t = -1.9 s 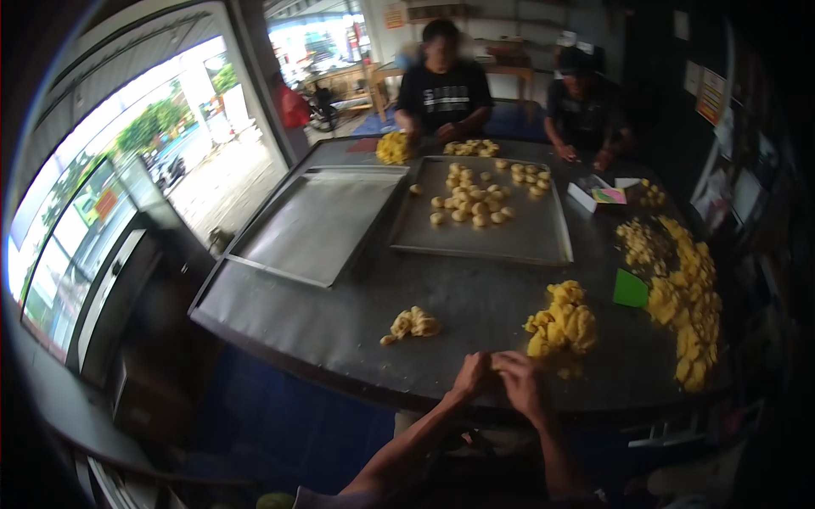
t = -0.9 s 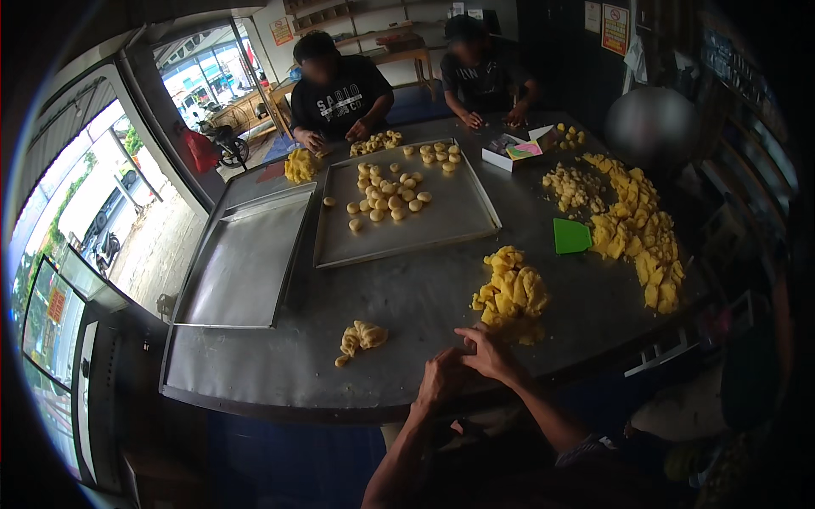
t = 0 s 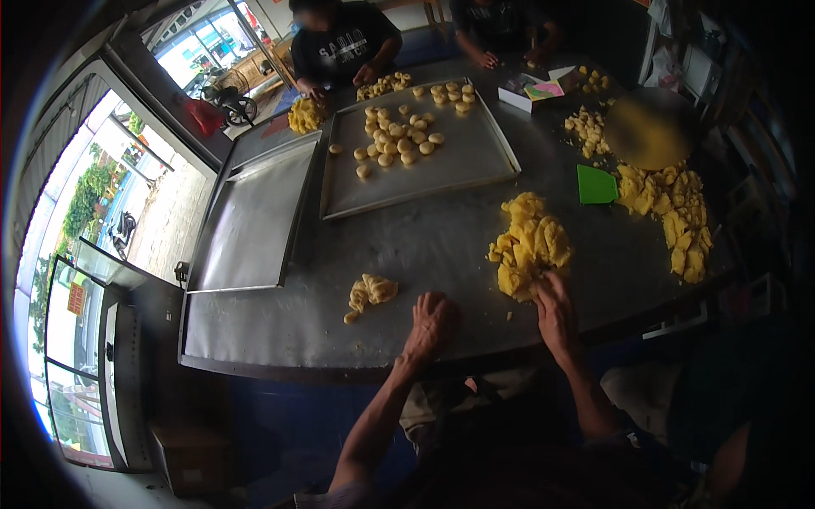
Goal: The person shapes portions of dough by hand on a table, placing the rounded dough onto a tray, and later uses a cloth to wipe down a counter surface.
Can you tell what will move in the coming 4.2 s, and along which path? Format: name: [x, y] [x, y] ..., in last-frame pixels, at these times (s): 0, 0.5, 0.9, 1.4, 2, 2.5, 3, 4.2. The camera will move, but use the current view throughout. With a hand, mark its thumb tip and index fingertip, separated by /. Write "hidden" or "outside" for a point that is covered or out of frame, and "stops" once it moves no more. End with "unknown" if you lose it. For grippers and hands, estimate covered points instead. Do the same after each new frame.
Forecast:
small pale dough piece: [448, 314] [432, 315] [431, 319] hidden hidden hidden hidden hidden
small pale dough piece: [350, 317] [350, 317] [350, 317] [353, 314] [395, 321] [434, 326] hidden hidden
left hand: [444, 319]/[447, 302] [429, 272]/[424, 270] [425, 327]/[437, 307] [356, 329]/[350, 310] [449, 291]/[448, 276] [464, 288]/[451, 263] [440, 298]/[433, 285] [478, 310]/[472, 299]
right hand: [538, 303]/[540, 276] [544, 293]/[560, 267] [543, 295]/[555, 269] [570, 294]/[576, 271] [567, 297]/[568, 285] [575, 296]/[575, 280] [587, 283]/[586, 271] [483, 310]/[477, 302]

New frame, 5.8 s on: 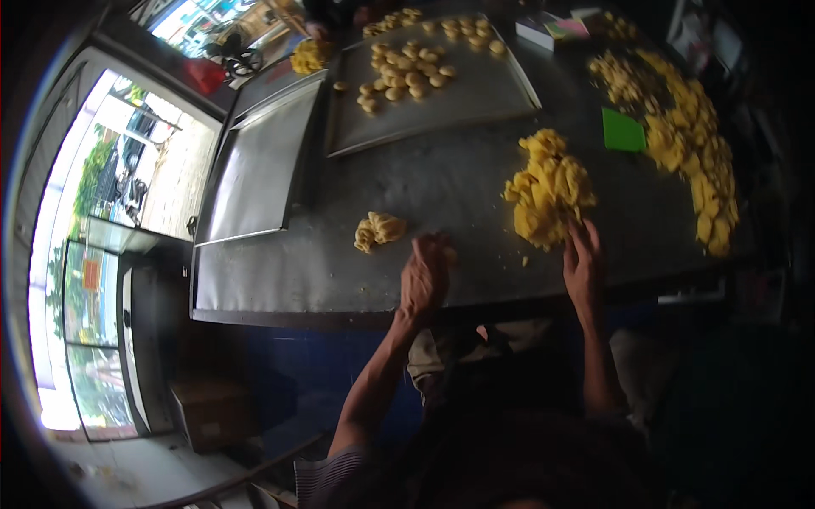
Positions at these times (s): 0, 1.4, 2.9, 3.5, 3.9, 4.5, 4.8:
pinch of yellow filling: hidden [580, 239] [592, 244] hidden hidden [612, 233] [589, 235]
left hand: [442, 248]/[438, 236] [369, 226]/[357, 211] [370, 236]/[368, 230] [439, 263]/[437, 244] [481, 218]/[465, 199] [474, 222]/[464, 202] [462, 245]/[452, 228]
right hand: [573, 242]/[574, 217] [577, 243]/[578, 219] [597, 251]/[598, 231] [602, 233]/[604, 216] [605, 250]/[603, 235] [615, 237]/[614, 216] [597, 261]/[591, 240]

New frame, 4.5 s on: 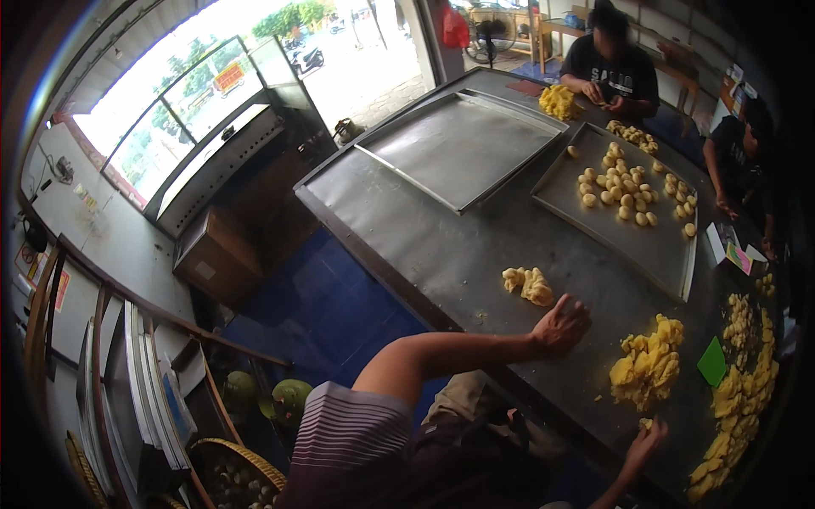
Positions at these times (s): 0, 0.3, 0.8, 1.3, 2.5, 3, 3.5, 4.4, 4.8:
small pale dough piece: hidden hidden hidden [588, 358] hidden hidden [546, 338] [563, 184] [576, 154]
pinch of yellow filling: [646, 424] [636, 412] [612, 395] [591, 360] hidden hidden hidden hidden hidden
left hand: [579, 338]/[586, 319] [560, 348]/[565, 330] [585, 356]/[581, 341] [583, 367]/[586, 355] [576, 342]/[567, 363] [557, 349]/[559, 347] [557, 336]/[558, 326] [538, 278]/[548, 261] [502, 288]/[504, 273]
right hand: [644, 428]/[657, 413] [625, 434]/[635, 417] [607, 404]/[623, 384] [589, 374]/[598, 354] [630, 397]/[657, 376] [624, 411]/[636, 397] [625, 406]/[645, 392] [625, 409]/[641, 395] [640, 416]/[653, 404]

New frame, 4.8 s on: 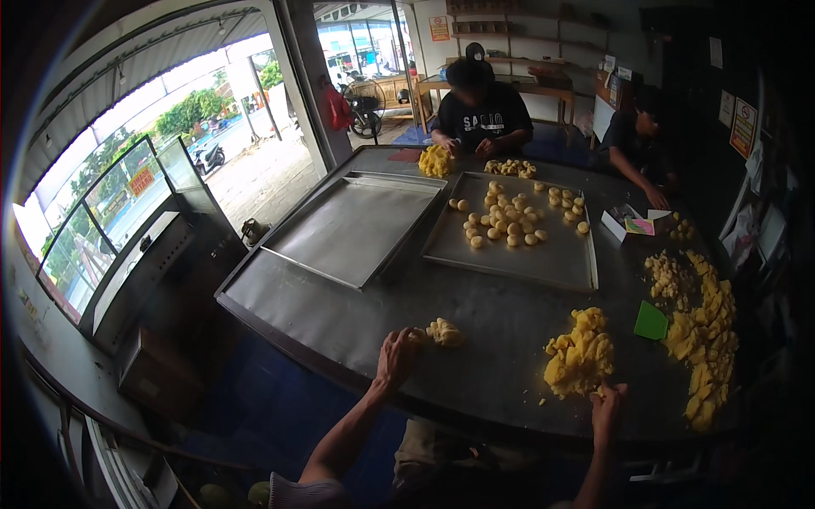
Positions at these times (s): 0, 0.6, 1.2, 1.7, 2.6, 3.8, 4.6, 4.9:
small pale dough piece: [416, 336] [418, 336] [422, 334] hidden hidden [516, 385] [514, 394] [524, 385]
left hand: [414, 344]/[411, 331] [418, 329]/[417, 334] [421, 340]/[424, 337] [459, 384]/[466, 365] [483, 357]/[482, 347] [510, 384]/[510, 380] [515, 400]/[517, 390] [518, 399]/[524, 388]
right hand: [598, 397]/[605, 381] [590, 403]/[600, 386] [589, 400]/[592, 390] [591, 403]/[598, 391] [588, 420]/[589, 401] [521, 398]/[523, 377] [519, 399]/[516, 390] [521, 393]/[530, 375]

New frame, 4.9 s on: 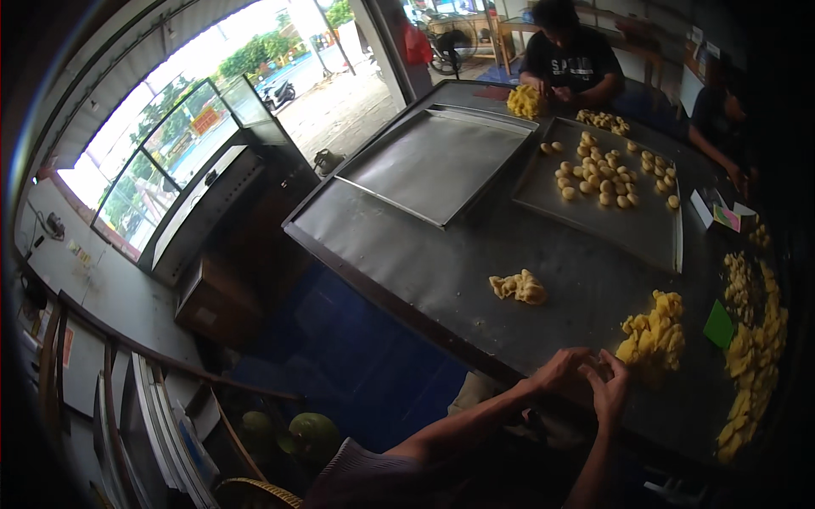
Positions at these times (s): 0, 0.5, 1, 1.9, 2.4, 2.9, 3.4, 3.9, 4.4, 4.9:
small pale dough piece: [595, 361] hidden hidden hidden [588, 239] hidden hidden hidden hidden hidden
left hand: [586, 375]/[594, 364] [591, 348]/[586, 355] [579, 360]/[582, 353] [585, 310]/[580, 303] [558, 293]/[560, 260] [502, 295]/[500, 283] [505, 272]/[505, 267] [507, 267]/[505, 273] [507, 293]/[508, 290] [532, 336]/[540, 322]
right hand: [589, 369]/[601, 352] [629, 365]/[638, 340] [640, 383]/[649, 358] [637, 381]/[650, 360] [634, 384]/[651, 362] [631, 397]/[643, 379] [637, 393]/[650, 380] [644, 396]/[655, 383] [642, 392]/[650, 383] [654, 394]/[664, 383]

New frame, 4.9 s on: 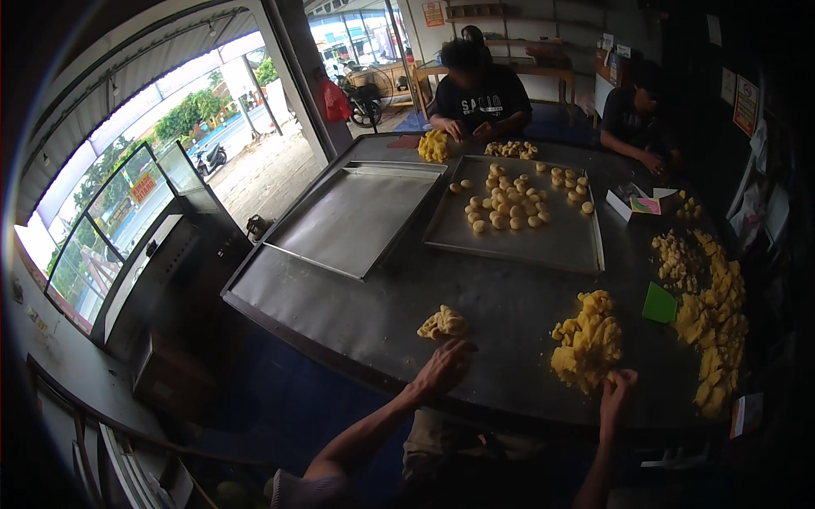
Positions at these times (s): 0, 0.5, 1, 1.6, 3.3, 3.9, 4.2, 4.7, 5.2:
small pale dough piece: hidden hidden hidden hidden [522, 377] [506, 364] hidden hidden hidden
left hand: [465, 363]/[470, 349] [502, 340]/[501, 317] [508, 351]/[508, 324] [493, 349]/[493, 334] [525, 390]/[530, 376] [510, 364]/[514, 358] [500, 370]/[503, 356] [500, 338]/[493, 335] [484, 376]/[494, 360]
right hand: [608, 386]/[616, 373] [601, 392]/[605, 382] [611, 398]/[618, 386] [611, 409]/[610, 391] [517, 380]/[523, 353] [578, 383]/[587, 362] [576, 383]/[589, 358] [583, 377]/[592, 357] [576, 376]/[592, 356]

